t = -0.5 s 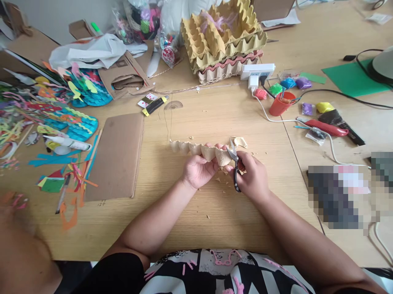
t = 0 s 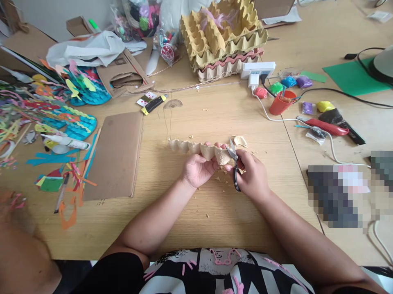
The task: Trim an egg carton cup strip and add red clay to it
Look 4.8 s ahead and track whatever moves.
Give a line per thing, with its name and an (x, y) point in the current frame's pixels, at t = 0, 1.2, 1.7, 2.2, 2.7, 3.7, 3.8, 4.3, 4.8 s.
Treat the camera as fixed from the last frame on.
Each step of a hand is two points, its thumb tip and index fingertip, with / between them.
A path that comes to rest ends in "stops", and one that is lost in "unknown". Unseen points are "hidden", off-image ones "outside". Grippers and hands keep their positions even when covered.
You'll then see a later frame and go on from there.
beige egg carton cup strip: (200, 149) (192, 129) (206, 134) (204, 134) (197, 132) stops
black-handled scissors: (236, 164) (236, 161) (232, 166) (229, 168) (229, 167) (232, 163) stops
left hand: (205, 159)/(207, 145) (198, 143)/(200, 135) (200, 144)/(214, 136) (202, 150)/(212, 133) (199, 150)/(208, 131) (197, 147)/(206, 132) (198, 146)/(206, 132) (200, 147)/(209, 132) (199, 147)/(205, 130)
right hand: (226, 163)/(231, 157) (225, 162)/(228, 156) (221, 165)/(225, 159) (222, 168)/(223, 161) (224, 166)/(224, 160) (226, 163)/(228, 157) stops

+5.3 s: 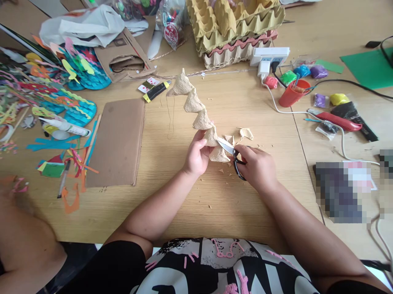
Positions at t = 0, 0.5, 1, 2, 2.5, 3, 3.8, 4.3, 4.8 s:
beige egg carton cup strip: (202, 120) (201, 122) (202, 121) (201, 121) (216, 122) (229, 134) (222, 145) (215, 149) (214, 148)
black-handled scissors: (235, 155) (238, 152) (235, 155) (236, 154) (251, 147) (259, 144) (249, 151) (243, 149) (242, 148)
left hand: (205, 137)/(211, 122) (206, 137)/(208, 122) (206, 139)/(210, 120) (206, 140)/(208, 120) (221, 142)/(218, 129) (214, 137)/(223, 139) (213, 138)/(223, 135) (206, 131)/(223, 151) (201, 128)/(220, 151)
right hand: (234, 154)/(232, 150) (237, 155)/(234, 147) (235, 159)/(229, 150) (230, 156)/(232, 152) (236, 149)/(240, 144) (243, 146)/(245, 140) (237, 149)/(241, 144) (236, 150)/(239, 143) (237, 150)/(238, 141)

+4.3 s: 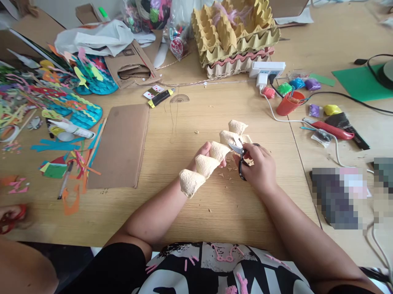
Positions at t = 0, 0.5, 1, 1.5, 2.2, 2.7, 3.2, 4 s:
beige egg carton cup strip: (216, 154) (215, 152) (215, 153) (223, 152) (231, 157) (224, 148) (246, 151) (273, 145)
black-handled scissors: (243, 154) (242, 153) (241, 153) (247, 154) (242, 161) (263, 146) (268, 147) (286, 142)
left hand: (208, 136)/(224, 156) (203, 133)/(221, 156) (207, 137)/(222, 154) (215, 145)/(227, 142) (222, 158)/(230, 142) (223, 149)/(223, 135) (224, 145)/(222, 134) (220, 104)/(212, 95)
right hand: (236, 155)/(238, 148) (237, 155)/(237, 146) (238, 154)/(239, 148) (232, 155)/(237, 153) (227, 165)/(229, 154) (248, 143)/(252, 141) (256, 146)/(255, 142) (280, 139)/(269, 140)

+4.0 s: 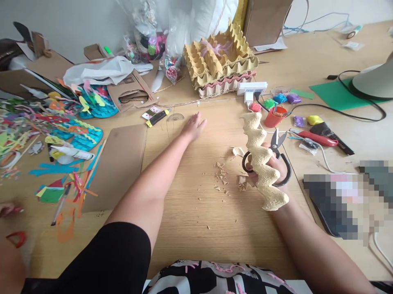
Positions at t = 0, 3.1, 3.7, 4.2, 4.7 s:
beige egg carton cup strip: (262, 157) (296, 164) (228, 174) (219, 169) (218, 167)
black-handled scissors: (273, 154) (307, 164) (248, 173) (252, 167) (248, 169)
left hand: (212, 120)/(205, 113) (278, 157)/(267, 141) (232, 172)/(223, 146) (221, 161)/(211, 144) (220, 165)/(220, 158)
right hand: (267, 151)/(259, 152) (300, 158)/(280, 149) (234, 176)/(237, 168) (247, 173)/(249, 163) (246, 173)/(248, 166)

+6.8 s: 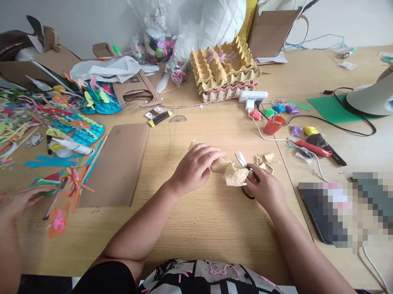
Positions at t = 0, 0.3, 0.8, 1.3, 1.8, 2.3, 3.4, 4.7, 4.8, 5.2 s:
beige egg carton cup strip: (217, 163) (214, 162) (212, 160) (212, 160) (214, 161) (214, 162) (205, 156) (218, 170) (219, 169) (215, 163)
black-handled scissors: (247, 171) (254, 179) (248, 184) (248, 183) (249, 183) (249, 184) (242, 190) (265, 179) stops
left hand: (206, 163)/(226, 155) (205, 162)/(224, 155) (202, 161)/(221, 154) (202, 162)/(222, 155) (211, 161)/(221, 156) (210, 160)/(221, 154) (198, 157)/(216, 152) (215, 175)/(228, 161) (219, 178)/(230, 160) (219, 171)/(230, 168)
right hand: (244, 176)/(245, 167) (252, 179)/(244, 176) (244, 187)/(237, 182) (244, 186)/(237, 181) (243, 184)/(242, 180) (243, 184)/(246, 182) (233, 190)/(238, 188) (245, 180)/(254, 172) (247, 179)/(257, 172) (245, 178)/(257, 170)

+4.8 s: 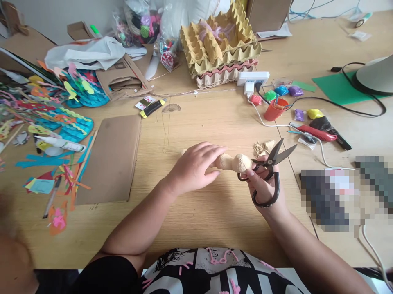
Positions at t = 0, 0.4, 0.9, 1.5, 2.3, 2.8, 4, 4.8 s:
beige egg carton cup strip: (216, 160) (212, 154) (207, 142) (215, 154) (211, 156) (211, 155) (216, 158) (216, 160)
black-handled scissors: (269, 167) (267, 166) (232, 179) (249, 163) (236, 181) (241, 175) (243, 169) (243, 169)
left hand: (217, 169)/(229, 150) (217, 162)/(228, 158) (203, 152)/(215, 152) (214, 165)/(223, 169) (214, 167)/(218, 164) (214, 166)/(217, 165) (224, 171)/(222, 170) (223, 171)/(222, 169)
right hand: (246, 169)/(258, 161) (244, 168)/(257, 158) (227, 183)/(228, 172) (245, 167)/(250, 160) (236, 184)/(239, 182) (241, 177)/(246, 173) (203, 126)/(205, 122) (220, 121)/(220, 119)

